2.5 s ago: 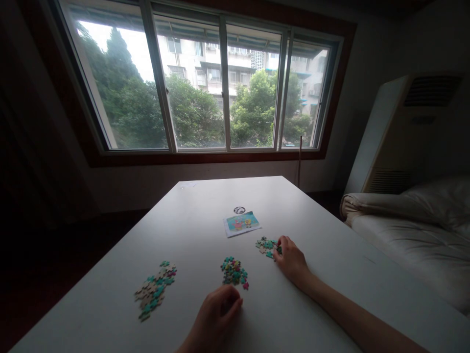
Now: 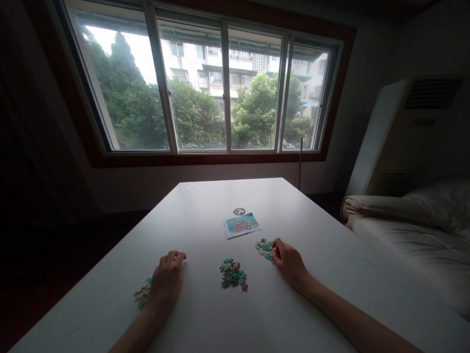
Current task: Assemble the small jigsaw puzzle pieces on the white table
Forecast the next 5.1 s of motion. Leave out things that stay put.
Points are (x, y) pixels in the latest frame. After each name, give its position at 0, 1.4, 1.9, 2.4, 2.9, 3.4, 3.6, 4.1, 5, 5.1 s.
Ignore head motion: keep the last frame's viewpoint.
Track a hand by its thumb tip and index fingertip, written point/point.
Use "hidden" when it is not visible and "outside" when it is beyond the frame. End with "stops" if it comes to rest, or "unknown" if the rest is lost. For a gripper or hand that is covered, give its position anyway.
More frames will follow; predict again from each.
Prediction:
dark teal jigsaw piece: (275, 251) hidden hidden hidden hidden hidden hidden (244, 309) stops
left hand: (177, 263)/(185, 260) (235, 311)/(246, 301) (242, 315)/(253, 309) (240, 316)/(247, 308) (236, 315)/(247, 306) (237, 315)/(245, 304) (236, 315)/(246, 303) (239, 313)/(246, 302) (235, 306)/(241, 304) (235, 305)/(241, 303)
right hand: (276, 251)/(273, 250) (242, 307)/(239, 302) (242, 307)/(245, 309) (249, 306)/(247, 309) (246, 306)/(246, 310) (244, 309)/(248, 312) (243, 307)/(248, 313) (244, 309)/(252, 315) (245, 309)/(245, 310) (245, 313)/(243, 309)

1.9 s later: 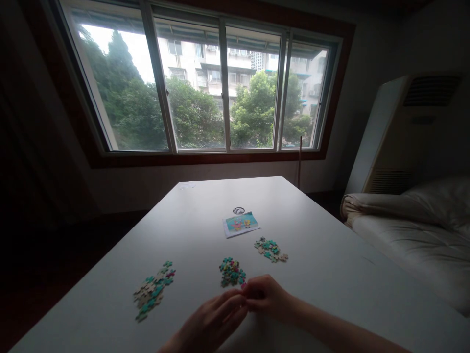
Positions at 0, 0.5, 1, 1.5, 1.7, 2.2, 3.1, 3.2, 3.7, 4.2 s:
left hand: (240, 314)/(252, 308) (239, 315)/(246, 307) (235, 314)/(245, 305) (235, 314)/(244, 303) (234, 314)/(245, 302) (237, 312)/(244, 300) (234, 305)/(239, 303) (234, 304)/(240, 302) (237, 307)/(240, 305) (238, 310)/(244, 301)

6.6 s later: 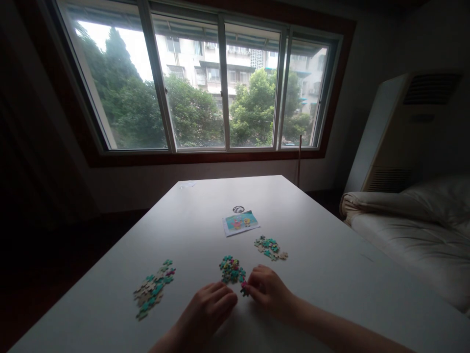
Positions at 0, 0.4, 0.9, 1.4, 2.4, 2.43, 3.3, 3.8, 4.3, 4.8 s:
pink jigsaw piece: (245, 284) (245, 284) (245, 284) (240, 277) (238, 273) (238, 273) (239, 268) stops
left hand: (235, 302)/(234, 308) (234, 301)/(235, 309) (233, 300)/(234, 308) (220, 279)/(227, 281) (193, 265)/(190, 253) (194, 265)/(191, 254) (178, 266)/(178, 259) (163, 267)/(175, 264) stops
right hand: (246, 289)/(252, 296) (248, 293)/(256, 297) (247, 313)/(246, 318) (244, 310)/(234, 307) (242, 312)/(233, 290) (242, 312)/(233, 291) (242, 326)/(231, 292) (242, 324)/(232, 292) stops

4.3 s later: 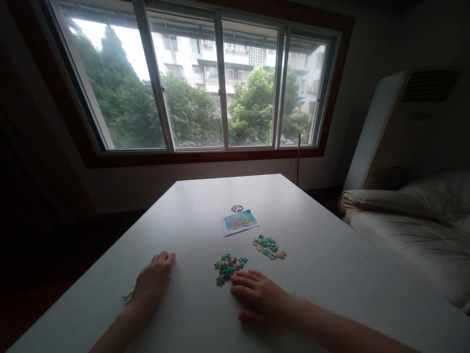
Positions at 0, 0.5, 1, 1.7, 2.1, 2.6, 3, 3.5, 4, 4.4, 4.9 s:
left hand: (161, 266)/(173, 263) (162, 267)/(173, 265) (201, 268)/(208, 265) (236, 314)/(232, 322) (235, 312)/(231, 321) (233, 315)/(234, 316) (233, 311)/(232, 315) (237, 314)/(234, 311) stops
right hand: (240, 322)/(230, 292) (240, 322)/(230, 293) (240, 322)/(230, 294) (236, 321)/(238, 310) (238, 314)/(236, 307) (240, 318)/(238, 309) (240, 318)/(238, 308) (241, 320)/(242, 309) (240, 311)/(244, 308) (241, 316)/(242, 308) (243, 316)/(242, 309)

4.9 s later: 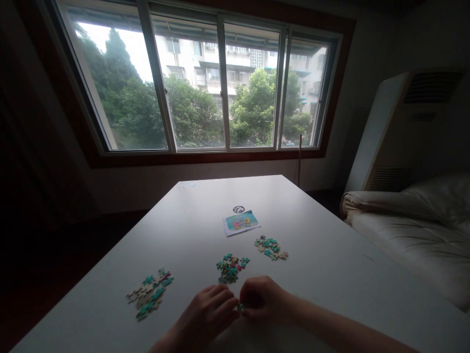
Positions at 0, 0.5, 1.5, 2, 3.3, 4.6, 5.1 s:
left hand: (239, 310)/(238, 310) (240, 309)/(239, 311) (236, 308)/(237, 310) (235, 305)/(233, 313) (229, 302)/(240, 298) (178, 258)/(178, 255) (181, 259)/(181, 260)
right hand: (246, 315)/(244, 309) (245, 320)/(244, 308) (249, 309)/(244, 304) (251, 306)/(237, 301) (267, 256)/(263, 256) (265, 261)/(258, 264) (264, 262)/(258, 265)

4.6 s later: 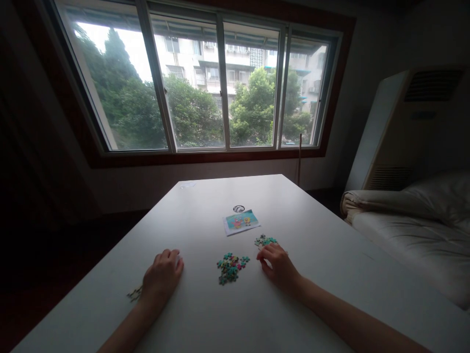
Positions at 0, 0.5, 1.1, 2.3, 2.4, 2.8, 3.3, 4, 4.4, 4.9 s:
left hand: (179, 257)/(178, 254) (181, 258)/(181, 259) (183, 257)/(181, 256) (181, 258)/(181, 257) (181, 258)/(181, 257) (182, 258)/(183, 259) (182, 258)/(183, 259) (185, 258)/(184, 260) (186, 258)/(186, 261) (187, 259)/(189, 263)

